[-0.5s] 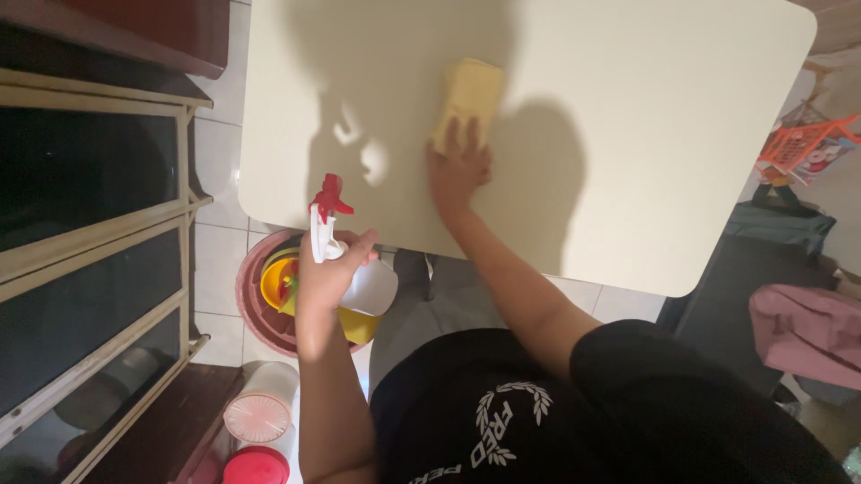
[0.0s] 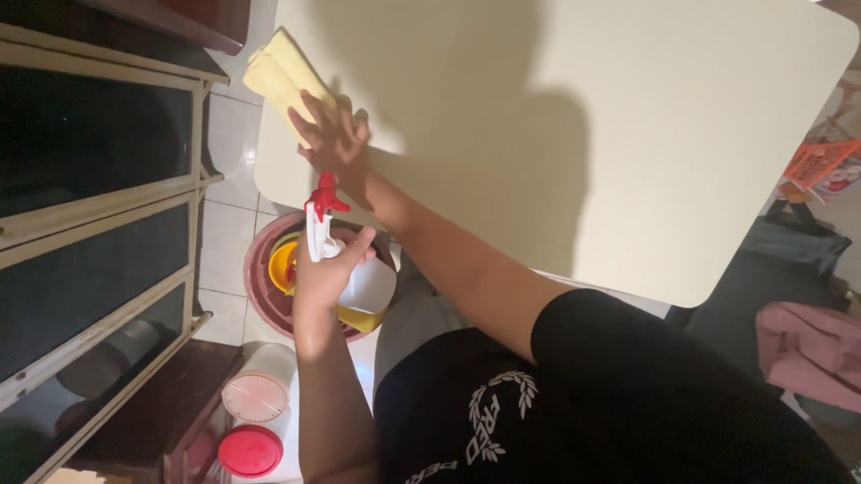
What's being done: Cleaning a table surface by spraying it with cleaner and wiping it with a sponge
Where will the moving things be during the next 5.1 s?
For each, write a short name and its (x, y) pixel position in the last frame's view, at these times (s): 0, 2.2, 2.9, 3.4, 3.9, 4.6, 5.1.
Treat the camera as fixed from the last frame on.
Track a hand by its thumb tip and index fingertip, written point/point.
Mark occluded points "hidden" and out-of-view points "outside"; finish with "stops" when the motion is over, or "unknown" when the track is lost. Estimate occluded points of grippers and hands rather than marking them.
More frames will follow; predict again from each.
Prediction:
yellow sponge cloth: (292, 87) (363, 106) (500, 133) (302, 143) (319, 149) (497, 202) (344, 163)
left hand: (371, 229)/(356, 228) (377, 236)/(370, 256) (379, 234)/(374, 247) (376, 236)/(358, 229) (374, 230)/(365, 242) (390, 229)/(381, 252) (367, 236)/(359, 249)
right hand: (304, 137)/(289, 106) (365, 162)/(358, 129) (464, 169)/(485, 147) (381, 197)/(365, 163) (334, 199)/(328, 186) (469, 238)/(482, 217) (349, 221)/(342, 197)

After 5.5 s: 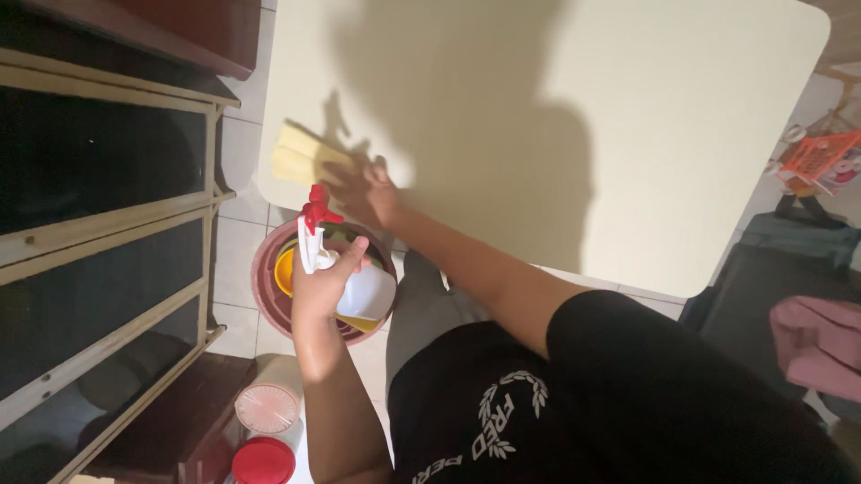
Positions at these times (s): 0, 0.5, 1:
yellow sponge cloth: (312, 160) (481, 210) (598, 232)
white spray bottle with red nozzle: (334, 263) (361, 253) (381, 257)
left hand: (368, 236)/(356, 238) (391, 237)/(384, 251) (410, 242)/(404, 248)
right hand: (360, 174)/(337, 165) (477, 250)/(475, 231) (564, 252)/(583, 239)

